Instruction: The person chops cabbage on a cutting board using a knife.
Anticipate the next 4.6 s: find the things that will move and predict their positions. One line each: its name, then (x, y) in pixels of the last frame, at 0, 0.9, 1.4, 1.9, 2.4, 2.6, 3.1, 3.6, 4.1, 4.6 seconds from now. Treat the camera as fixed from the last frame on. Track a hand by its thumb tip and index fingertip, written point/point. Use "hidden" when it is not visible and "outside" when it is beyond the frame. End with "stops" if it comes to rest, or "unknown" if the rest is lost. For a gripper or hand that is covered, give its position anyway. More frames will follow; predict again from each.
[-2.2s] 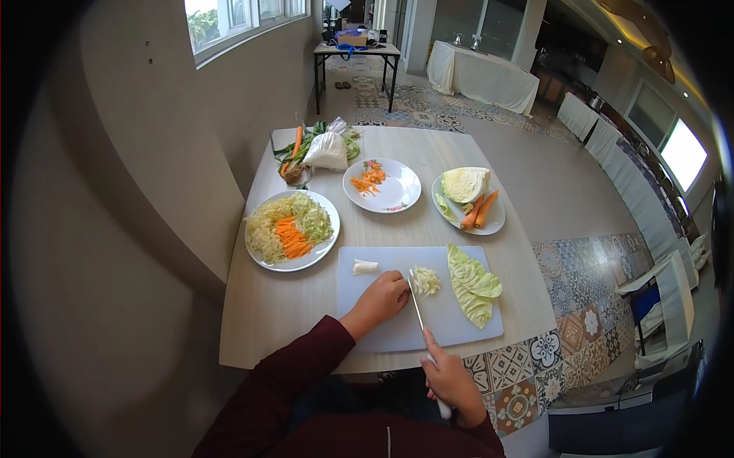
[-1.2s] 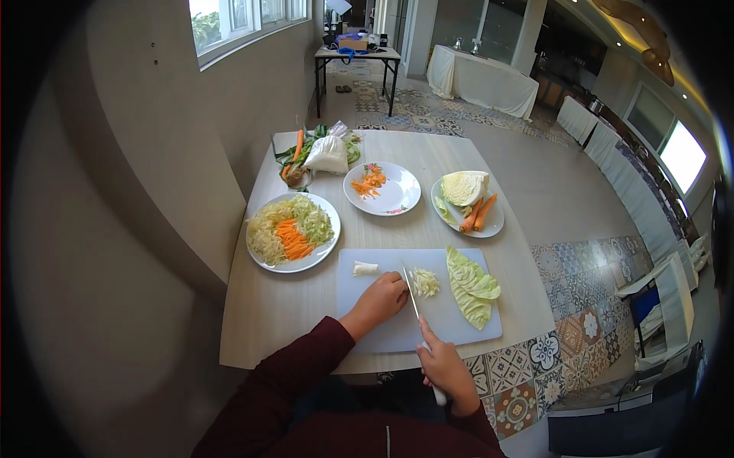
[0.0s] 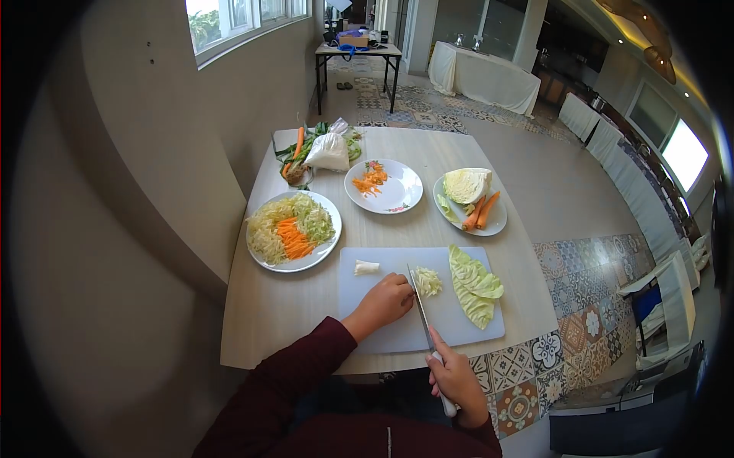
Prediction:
kitchen knife with white handle: (429, 334) (426, 323) (432, 341) (437, 349) (432, 341) (432, 338) (428, 338) (432, 345) (425, 328) (433, 345)
right hand: (428, 360)/(431, 329) (425, 344)/(427, 315) (432, 367)/(433, 336) (437, 375)/(438, 347) (432, 366)/(434, 335) (431, 362)/(433, 332) (429, 364)/(431, 334) (431, 370)/(432, 340) (424, 348)/(425, 321) (432, 371)/(434, 339)

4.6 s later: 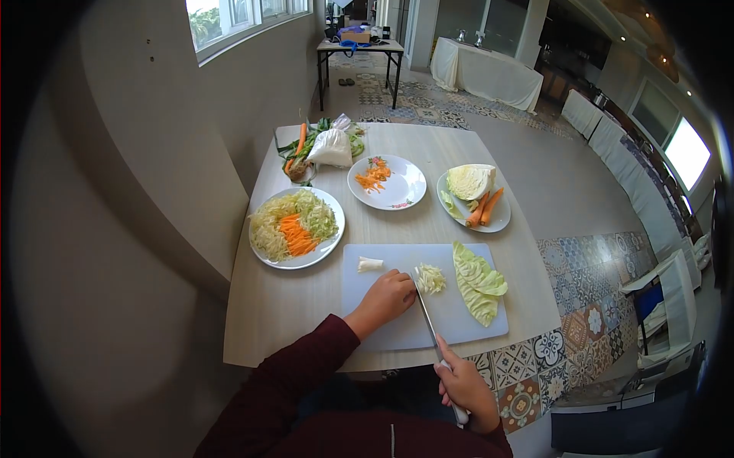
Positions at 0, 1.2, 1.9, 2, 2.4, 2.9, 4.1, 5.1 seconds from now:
kitchen knife with white handle: (437, 342) (441, 331) (440, 343) (439, 339) (428, 314) (435, 342) (433, 330) (435, 342)
right hand: (436, 368)/(437, 337) (445, 356)/(445, 327) (446, 365)/(446, 339) (444, 362)/(446, 337) (431, 341)/(436, 311) (438, 375)/(444, 341) (435, 357)/(439, 325) (437, 367)/(443, 335)

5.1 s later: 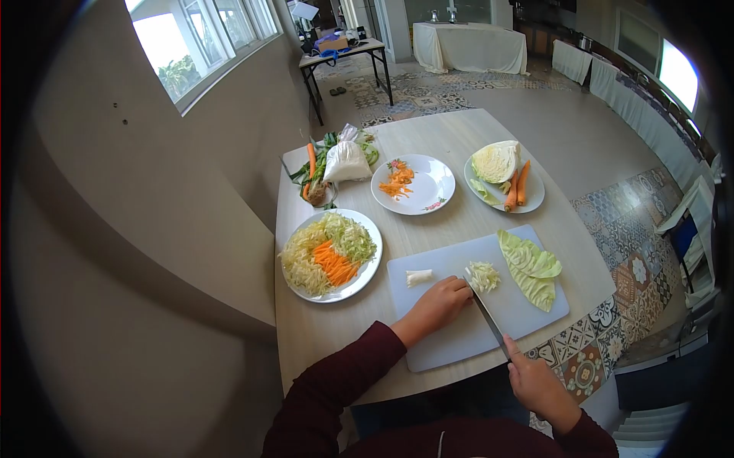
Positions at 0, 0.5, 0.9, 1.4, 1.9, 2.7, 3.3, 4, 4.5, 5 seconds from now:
kitchen knife with white handle: (502, 343) (489, 320) (504, 346) (504, 346) (504, 340) (506, 351) (491, 326) (500, 341) stops
right hand: (509, 369)/(509, 334) (494, 353)/(494, 317) (509, 378)/(510, 342) (511, 372)/(511, 338) (513, 368)/(511, 334) (515, 380)/(514, 345) (497, 358)/(498, 324) (506, 369)/(505, 335) stops

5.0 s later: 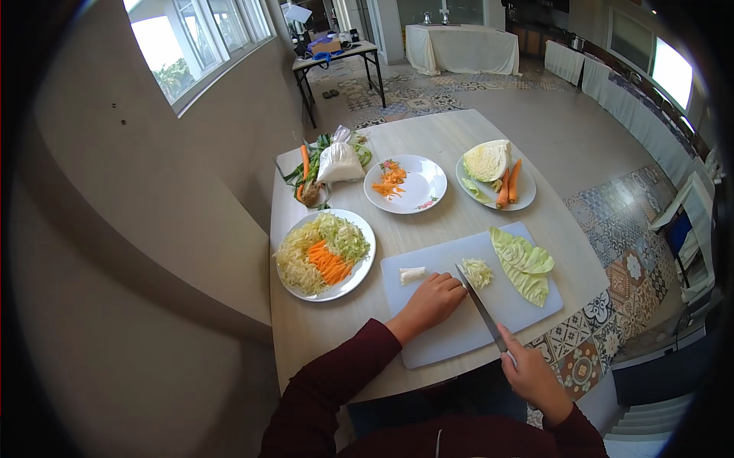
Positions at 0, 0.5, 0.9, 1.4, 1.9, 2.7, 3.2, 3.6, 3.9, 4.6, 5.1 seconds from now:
kitchen knife with white handle: (495, 331) (498, 340) (500, 344) (486, 322) (497, 334) (498, 332) (498, 337) (495, 333) (483, 317) (501, 341) (494, 329)
right hand: (503, 358)/(502, 324) (503, 366)/(503, 331) (507, 374)/(506, 338) (491, 353)/(491, 318) (505, 361)/(501, 326) (509, 361)/(504, 326) (508, 365)/(503, 330) (503, 360)/(499, 326) (490, 347)/(489, 314) (510, 373)/(507, 336) (501, 358)/(495, 322)

